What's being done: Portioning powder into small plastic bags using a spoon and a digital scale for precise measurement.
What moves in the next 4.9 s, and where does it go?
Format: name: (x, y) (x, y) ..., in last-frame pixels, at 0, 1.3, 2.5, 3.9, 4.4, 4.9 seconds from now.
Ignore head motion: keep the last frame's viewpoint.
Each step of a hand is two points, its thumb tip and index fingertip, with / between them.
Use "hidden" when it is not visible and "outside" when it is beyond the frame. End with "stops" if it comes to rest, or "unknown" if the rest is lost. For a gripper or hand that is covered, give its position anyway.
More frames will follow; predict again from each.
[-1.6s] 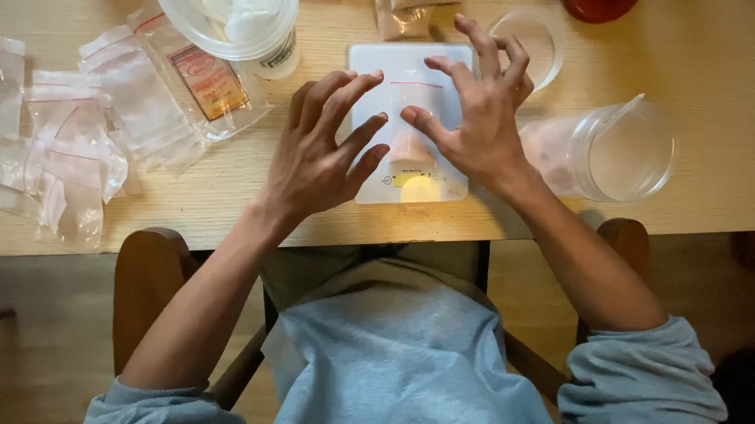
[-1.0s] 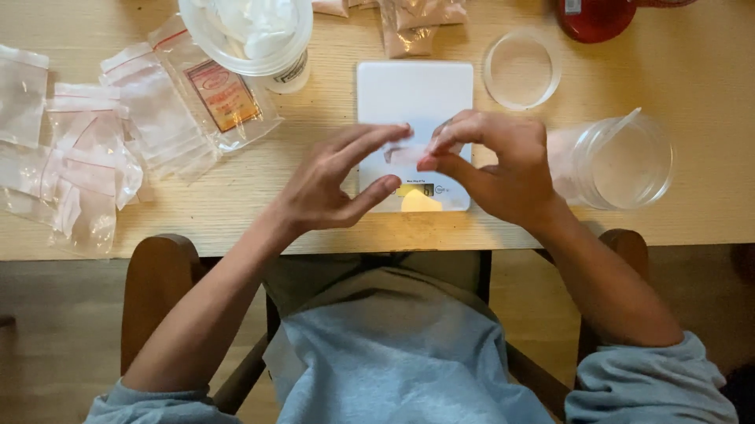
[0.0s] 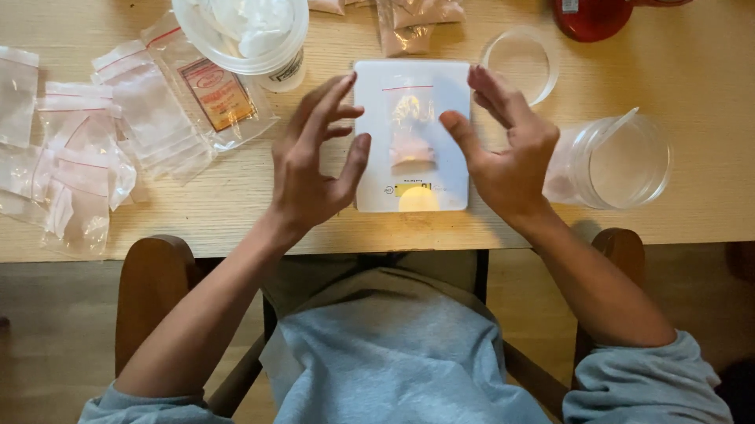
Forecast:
small zip bag with pink powder: (409, 125) (409, 125) (440, 246) (426, 262) (432, 269) (437, 293)
left hand: (364, 132)/(350, 80) (355, 125)/(357, 86) (422, 252)/(430, 248) (407, 252)/(404, 250) (404, 258)/(407, 254) (435, 298)/(431, 294)
right hand: (444, 114)/(478, 69) (448, 104)/(450, 86) (435, 248)/(435, 243) (435, 260)/(448, 257) (449, 283)/(450, 256) (437, 297)/(439, 292)

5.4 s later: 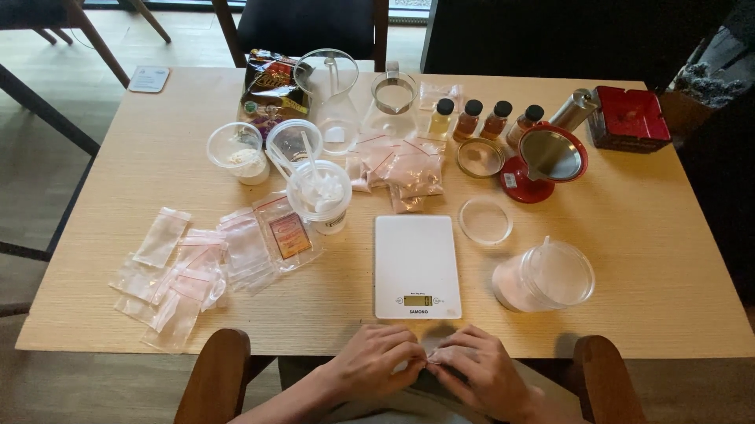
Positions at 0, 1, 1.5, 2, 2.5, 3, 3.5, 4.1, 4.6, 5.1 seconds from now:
small zip bag with pink powder: (427, 360) (428, 341) (447, 284) (414, 165) stops
small clear zip bag: hidden hidden hidden hidden hidden hidden hidden (196, 285) (217, 284) (390, 313)
left hand: (425, 357)/(419, 358) (412, 339)/(409, 336) (385, 292)/(392, 294) (385, 292)/(383, 296) (381, 285)/(389, 285) (375, 281)/(383, 282) (359, 284)/(380, 257) (399, 297)/(395, 281) (422, 310)/(425, 270) (389, 300)/(408, 299)
right hand: (427, 364)/(433, 362) (443, 344)/(446, 344) (471, 283)/(466, 284) (420, 147)/(432, 152) (427, 139)/(439, 139) (416, 153)/(429, 126) (379, 222)/(386, 205) (193, 295)/(204, 273) (215, 277)/(213, 271) (395, 322)/(398, 294)

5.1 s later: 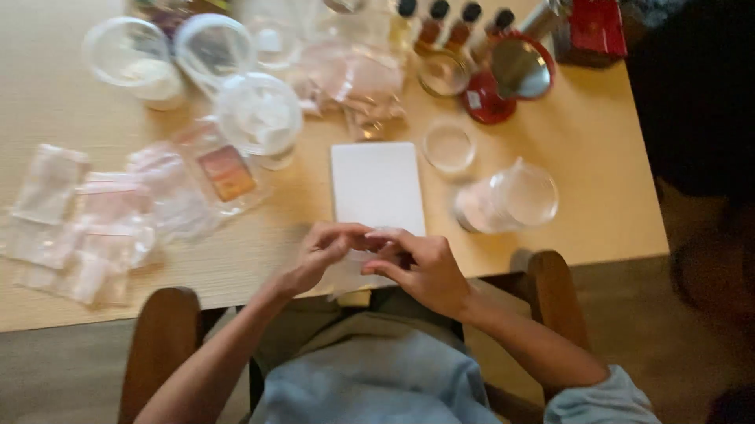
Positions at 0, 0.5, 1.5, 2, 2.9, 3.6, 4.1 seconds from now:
small clear zip bag: (359, 254) (385, 242) (354, 248) (357, 227) (447, 224) (456, 226) (452, 230)
clear plastic jar of pink powder: (507, 199) (507, 199) (507, 199) (507, 199) (480, 204) (495, 195) (492, 193)
white plastic spoon: (512, 173) (512, 173) (512, 173) (512, 173) (512, 173) (514, 192) (516, 204)
left hand: (356, 241)/(376, 235) (376, 250)/(376, 247) (380, 269)/(378, 219) (365, 241)/(359, 192) (484, 236)/(474, 186) (470, 217)/(479, 186) (462, 219)/(468, 188)
right hand: (366, 264)/(366, 234) (382, 248)/(391, 224) (368, 297)/(362, 257) (508, 154)/(558, 119) (507, 189)/(502, 187) (522, 230)/(515, 219) (535, 250)/(517, 236)

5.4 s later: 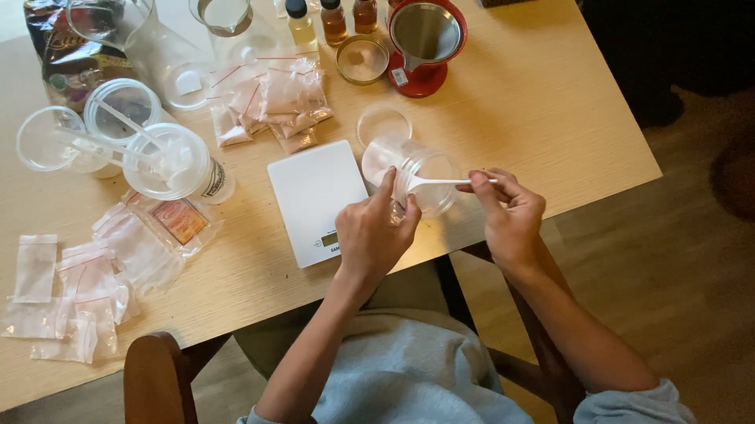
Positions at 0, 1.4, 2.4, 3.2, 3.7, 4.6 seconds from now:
small clear zip bag: (395, 212) (366, 198) (379, 229) (335, 216) (310, 209) (319, 208)
white plastic spoon: (446, 181) (473, 172) (384, 214) (474, 131) (414, 185) (414, 185)
left hand: (409, 199)/(397, 169) (394, 212)/(337, 142) (397, 255)/(379, 165) (292, 183)/(344, 157) (269, 185)/(304, 149) (303, 198)/(278, 162)
right hand: (472, 173)/(467, 171) (529, 171)/(525, 169) (384, 217)/(390, 198) (539, 70)/(531, 96) (420, 203)/(447, 147) (327, 215)/(324, 205)

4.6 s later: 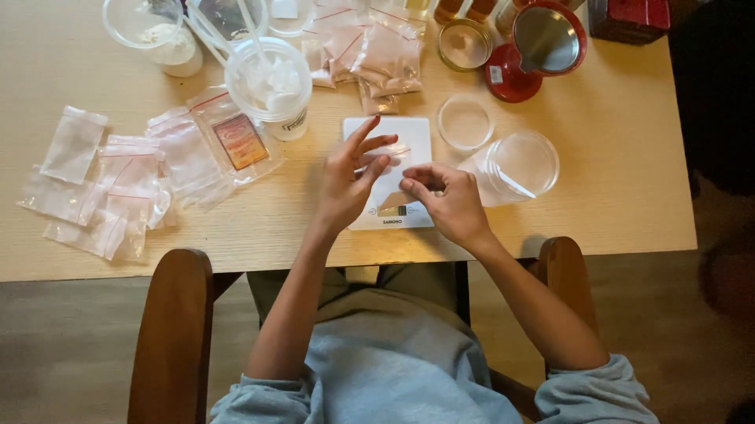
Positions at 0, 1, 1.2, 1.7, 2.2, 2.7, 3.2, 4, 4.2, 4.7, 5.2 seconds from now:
left hand: (387, 159)/(377, 115) (339, 172)/(340, 145) (338, 168)/(340, 144) (335, 165)/(337, 164) (338, 159)/(341, 155) (357, 180)/(359, 164) (369, 199)/(370, 180) (368, 195)/(364, 166) (370, 197)/(362, 169) (370, 195)/(361, 167) (366, 199)/(355, 189)
right hand: (402, 184)/(401, 173) (438, 205)/(432, 193) (435, 200)/(430, 189) (431, 198)/(427, 190) (427, 195)/(427, 185) (424, 193)/(421, 182) (423, 193)/(416, 182) (464, 245)/(454, 179) (521, 198)/(431, 180) (512, 186)/(427, 178) (423, 197)/(426, 186)

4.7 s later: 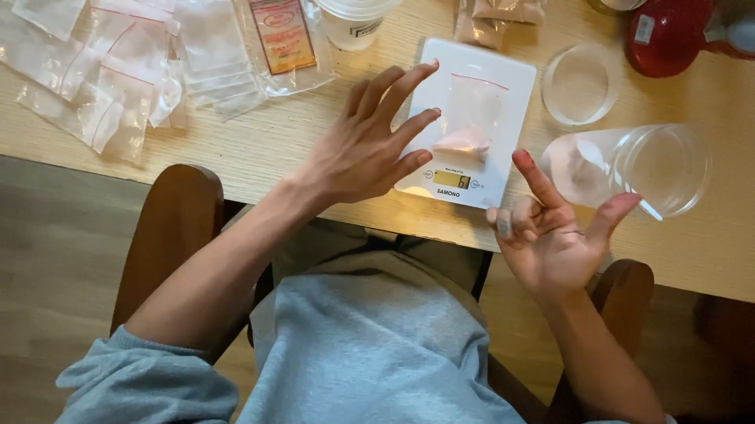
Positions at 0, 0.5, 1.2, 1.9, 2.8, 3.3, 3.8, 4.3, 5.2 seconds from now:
small clear zip bag: (471, 115) (471, 115) (457, 137) (465, 150) (477, 149) (478, 119) stops
left hand: (433, 157)/(432, 116) (424, 158)/(415, 142) (423, 144)/(417, 133) (430, 141)/(432, 114) (425, 139)/(431, 118) (418, 135)/(430, 117) (428, 144)/(430, 120) (429, 146)/(429, 122) (430, 151)/(430, 127)
right hand: (637, 203)/(515, 155) (499, 177)/(508, 164) (473, 97)/(483, 98) (475, 174)/(478, 169) (511, 115)/(515, 111) (530, 169)/(531, 146) (527, 150)/(524, 131) (523, 146)/(521, 130) (471, 99)/(514, 54)

